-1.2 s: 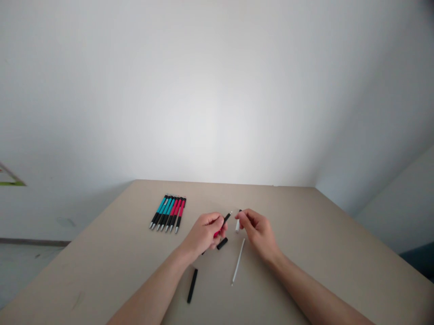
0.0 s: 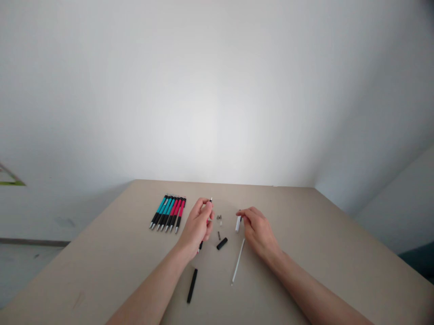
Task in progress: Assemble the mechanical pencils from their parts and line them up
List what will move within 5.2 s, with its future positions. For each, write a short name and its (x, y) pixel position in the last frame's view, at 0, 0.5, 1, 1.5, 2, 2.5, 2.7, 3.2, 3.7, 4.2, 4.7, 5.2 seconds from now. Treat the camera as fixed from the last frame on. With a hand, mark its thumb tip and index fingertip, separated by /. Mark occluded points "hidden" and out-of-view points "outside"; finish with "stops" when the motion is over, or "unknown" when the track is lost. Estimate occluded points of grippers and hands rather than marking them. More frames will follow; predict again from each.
red mechanical pencil body: (205, 224) (197, 218) (198, 217) (197, 216) (197, 218) (203, 231) (214, 238) stops
black rubber grip sleeve: (222, 244) (222, 244) (222, 244) (222, 244) (224, 244) (231, 226) (241, 216) (238, 216) (235, 215) (233, 218) stops
left hand: (212, 202)/(213, 209) (194, 192)/(198, 203) (198, 193)/(200, 203) (198, 193)/(198, 205) (200, 193)/(201, 206) (213, 207)/(214, 218) (225, 220)/(226, 228) (229, 224)/(229, 233) (230, 223)/(231, 234) (230, 221)/(233, 234) (230, 221)/(232, 233) (230, 220)/(227, 235)
right hand: (247, 218)/(236, 217) (242, 218)/(234, 216) (238, 222)/(232, 220) (246, 223)/(234, 220) (235, 244)/(223, 240) (236, 228)/(224, 220) (243, 219)/(239, 211) (240, 217)/(239, 210) (238, 216)/(236, 210) (235, 217)/(234, 213) (234, 220)/(233, 216) (234, 220)/(232, 214)

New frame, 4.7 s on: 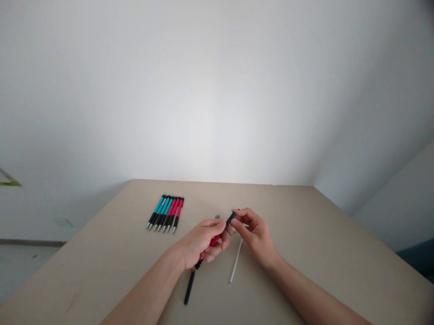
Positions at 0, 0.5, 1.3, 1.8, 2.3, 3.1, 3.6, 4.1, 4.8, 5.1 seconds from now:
red mechanical pencil body: (214, 242) (213, 242) (212, 245) (212, 247) (211, 245) (211, 241) (203, 229) stops
black rubber grip sleeve: (230, 219) (229, 218) (236, 218) (235, 219) (230, 222) (223, 225) (209, 210) stops
left hand: (228, 222)/(230, 234) (228, 220)/(226, 236) (227, 219)/(218, 243) (229, 228)/(223, 242) (226, 227)/(224, 239) (225, 220)/(223, 233) (211, 206)/(209, 219) (209, 202)/(209, 212) stops
right hand: (233, 220)/(232, 216) (232, 221)/(231, 214) (239, 219)/(229, 216) (237, 222)/(234, 209) (232, 222)/(228, 215) (233, 222)/(228, 212) (237, 224)/(229, 221) (236, 225)/(228, 222) (224, 229)/(217, 219) (223, 228)/(218, 220)

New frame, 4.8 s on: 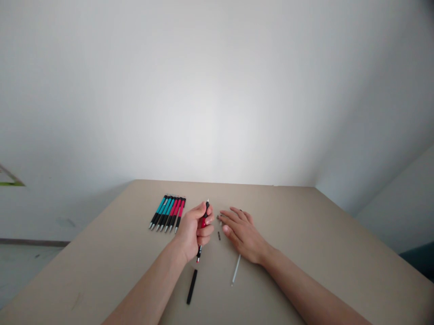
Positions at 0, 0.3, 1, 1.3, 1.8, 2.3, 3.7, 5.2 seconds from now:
red mechanical pencil body: (203, 229) (203, 229) (211, 239) (211, 240) (212, 242) (214, 246) (212, 250) (213, 252)
black rubber grip sleeve: (206, 209) (206, 210) (219, 224) (220, 224) (222, 227) (226, 233) (230, 237) (232, 235)
silver pencil tip cone: (220, 217) (221, 217) (227, 209) (224, 213) (225, 218) (230, 224) hidden hidden
left hand: (209, 202)/(208, 213) (208, 202)/(209, 214) (224, 216)/(221, 229) (224, 217)/(222, 229) (225, 219)/(224, 233) (229, 226)/(231, 238) (233, 232)/(229, 242) (238, 239)/(228, 248)
right hand: (224, 228)/(217, 219) (224, 227)/(218, 220) (234, 214)/(227, 211) (231, 218)/(224, 215) (229, 220)/(224, 217) (231, 223)/(229, 226) (233, 222)/(242, 242) (235, 222)/(249, 238)

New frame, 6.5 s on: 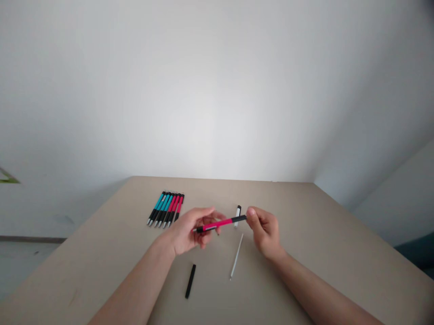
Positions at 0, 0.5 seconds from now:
red mechanical pencil body: (220, 224) (210, 211)
black rubber grip sleeve: (239, 218) (219, 225)
left hand: (216, 208)/(224, 220) (206, 195)/(199, 188)
right hand: (247, 210)/(254, 229) (223, 229)/(226, 245)

